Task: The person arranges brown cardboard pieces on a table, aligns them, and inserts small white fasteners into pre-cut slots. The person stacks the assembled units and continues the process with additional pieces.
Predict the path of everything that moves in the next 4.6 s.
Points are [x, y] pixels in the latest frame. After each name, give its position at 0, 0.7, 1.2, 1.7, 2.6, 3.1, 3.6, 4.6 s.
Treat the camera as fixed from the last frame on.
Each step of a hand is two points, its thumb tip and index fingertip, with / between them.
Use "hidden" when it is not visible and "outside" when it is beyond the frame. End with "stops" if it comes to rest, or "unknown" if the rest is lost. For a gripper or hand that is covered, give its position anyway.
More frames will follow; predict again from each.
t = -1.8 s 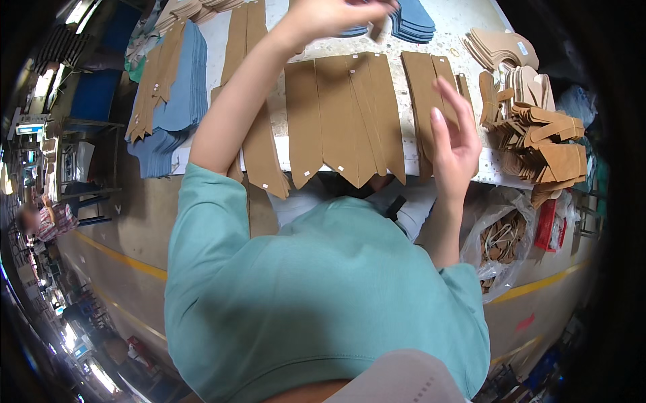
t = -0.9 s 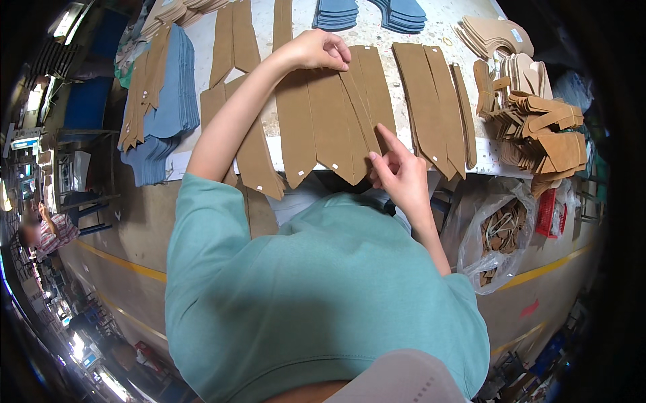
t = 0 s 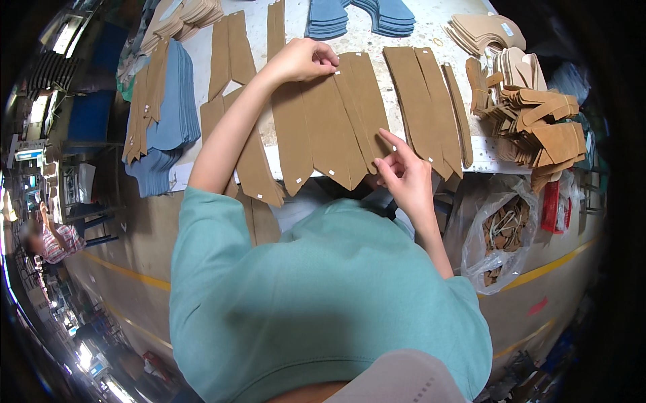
narrow brown strip: [356, 121] [410, 125] [464, 103] [459, 112] stops
narrow brown strip: [356, 122] [416, 127] [466, 104] hidden hidden hidden hidden hidden
slim pointed brown piece: [370, 109] [370, 109] [370, 109] [370, 109] [373, 111] [363, 106] [350, 118] [439, 104]
slim pointed brown piece: [348, 128] [348, 128] [348, 128] [348, 128] [348, 128] [348, 128] [345, 124] [436, 107]
left hand: [333, 75]/[331, 64] [416, 65]/[417, 61] [444, 53]/[440, 47] [441, 48]/[435, 39] [350, 60]/[346, 48] [339, 46]/[337, 40] [332, 59]/[329, 51] [415, 37]/[411, 30]
right hand: [377, 164]/[380, 134] [411, 95]/[411, 66] [474, 143]/[476, 128] [466, 156]/[478, 148] [386, 162]/[399, 154] [382, 151]/[387, 149] [365, 162]/[369, 156] [453, 160]/[450, 152]

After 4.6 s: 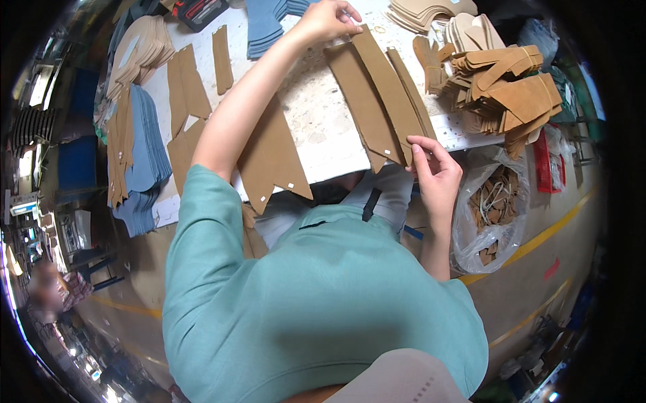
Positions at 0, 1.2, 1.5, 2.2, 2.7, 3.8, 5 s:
wide pointed brown piece: [279, 146] [280, 137] [276, 132] [250, 152] [266, 154] [367, 103] [345, 111]
wide pointed brown piece: [254, 169] [254, 169] [254, 169] [261, 206] [268, 159] [365, 106] hidden
wide pointed brown piece: [212, 187] [212, 187] [212, 187] [212, 187] [212, 187] hidden [195, 181]
left hand: [356, 31]/[351, 24] [260, 89]/[254, 78] [253, 82]/[250, 73] [235, 96]/[233, 84] [240, 104]/[233, 96] [346, 51]/[341, 39] [191, 205]/[184, 202]
right hand: [414, 146]/[410, 139] [316, 191]/[308, 187] [317, 191]/[307, 187] [288, 210]/[276, 194] [317, 199]/[303, 187] [398, 158]/[390, 145] [244, 216]/[231, 210]

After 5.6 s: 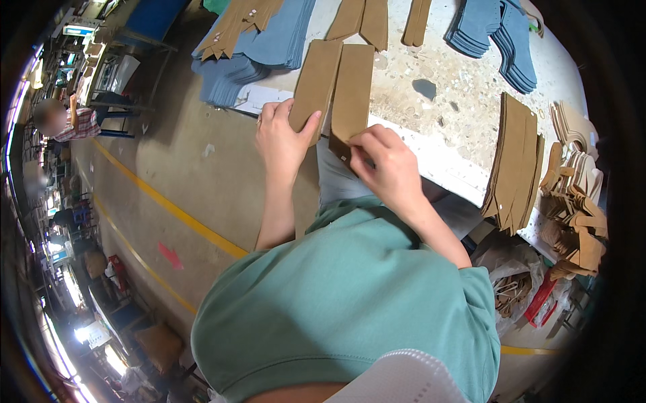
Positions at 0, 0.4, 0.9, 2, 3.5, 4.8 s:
wide pointed brown piece: [351, 99] [468, 125] [490, 103] [445, 129] [434, 126] [434, 126]
wide pointed brown piece: [315, 89] [315, 84] [314, 96] [412, 113] [404, 112] [404, 112]
slim pointed brown piece: [374, 22] [374, 22] [374, 22] [374, 22] [370, 14] [455, 134]
left hand: [317, 116]/[291, 103] [312, 113]/[289, 92] [294, 82]/[292, 55] [389, 134]/[400, 109] outside outside
right hand: [359, 152]/[356, 142] [507, 115]/[511, 106] [494, 160]/[501, 153] [453, 159]/[455, 135] [457, 149]/[458, 138] [455, 156]/[467, 137]

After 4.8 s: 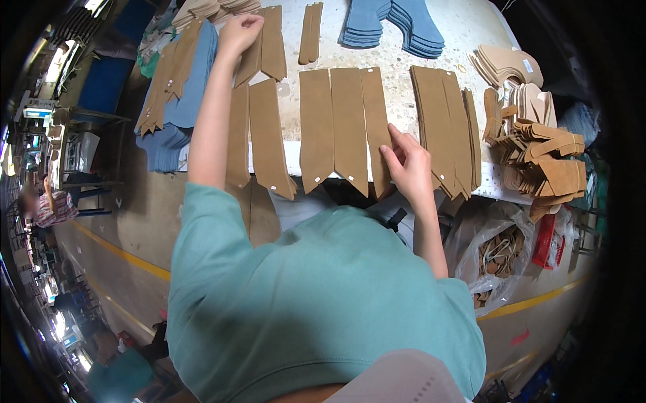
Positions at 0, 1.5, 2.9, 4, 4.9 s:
wide pointed brown piece: [349, 129] [349, 129] [349, 129] [349, 129] [376, 123]
wide pointed brown piece: [316, 127] [316, 127] [316, 127] [302, 128] [310, 121]
slim pointed brown piece: [376, 127] [332, 132] stops
slim pointed brown piece: [248, 56] [356, 36] [395, 122] [374, 121] [399, 110]
left hand: [261, 22]/[258, 19] [348, 16]/[349, 8] [309, 146]/[305, 127] [311, 154]/[302, 132] [325, 152]/[316, 123]
right hand: [383, 147]/[389, 125] [404, 124]/[415, 96] [405, 145]/[402, 122] [380, 135]/[387, 102] [394, 139]/[399, 116]

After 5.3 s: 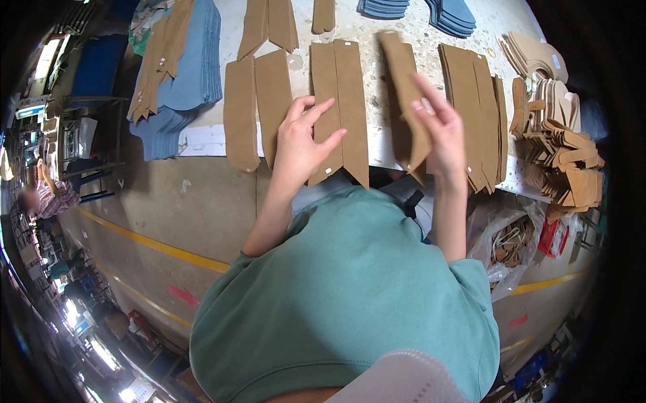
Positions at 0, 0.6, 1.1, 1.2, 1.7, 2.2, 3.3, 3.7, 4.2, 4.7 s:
wide pointed brown piece: [325, 96] [331, 117] stops
narrow brown strip: hidden outside outside outside [321, 3] outside [358, 101] [358, 101] [358, 101] [365, 101]
narrow brown strip: hidden hidden hidden hidden hidden hidden [326, 3] [324, 6] [413, 94] [370, 102]
left hand: [341, 132]/[331, 100] [306, 111]/[296, 87] outside outside outside outside [337, 3]/outside [331, 2]/outside [399, 64]/[399, 53] [341, 88]/[343, 85]
right hand: [412, 106]/[414, 80] [447, 108]/[449, 80] [399, 134]/[404, 126] [393, 135]/[398, 126] [392, 136]/[399, 127] [434, 118]/[434, 104] [436, 118]/[435, 109] [435, 122]/[433, 113] [436, 93]/[433, 66] [413, 112]/[411, 105]

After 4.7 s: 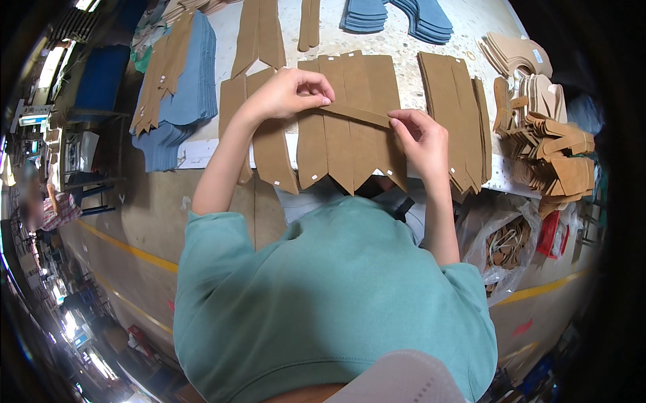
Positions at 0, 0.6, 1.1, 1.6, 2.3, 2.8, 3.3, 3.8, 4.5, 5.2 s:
slim pointed brown piece: [337, 127] [337, 127] [337, 127] [337, 127] [337, 127] [337, 127] [337, 127] [337, 127] [331, 118] [357, 117]
narrow brown strip: [349, 113] [351, 117] [334, 173] [269, 137] [365, 153] [395, 144] [397, 145] [394, 132] [396, 111] [396, 111]
narrow brown strip: [353, 114] [354, 118] [336, 174] [266, 137] [363, 151] [395, 144] [397, 145] [394, 133] [396, 112] [396, 112]
left hand: [326, 102]/[328, 99] [325, 115]/[327, 104] [324, 180]/[330, 171] [261, 125]/[280, 125] [346, 165]/[348, 179] [392, 181]/[409, 190] [396, 190]/[409, 203] [338, 139]/[329, 117] [333, 119]/[322, 105] [313, 113]/[302, 93]
right hand: [395, 121]/[393, 113] [392, 127]/[397, 122] [383, 154]/[381, 135] [366, 132]/[368, 99] [391, 137]/[393, 138] [408, 84]/[411, 76] [413, 161]/[413, 153] [401, 147]/[394, 124] [409, 119]/[408, 93] [367, 147]/[364, 122]

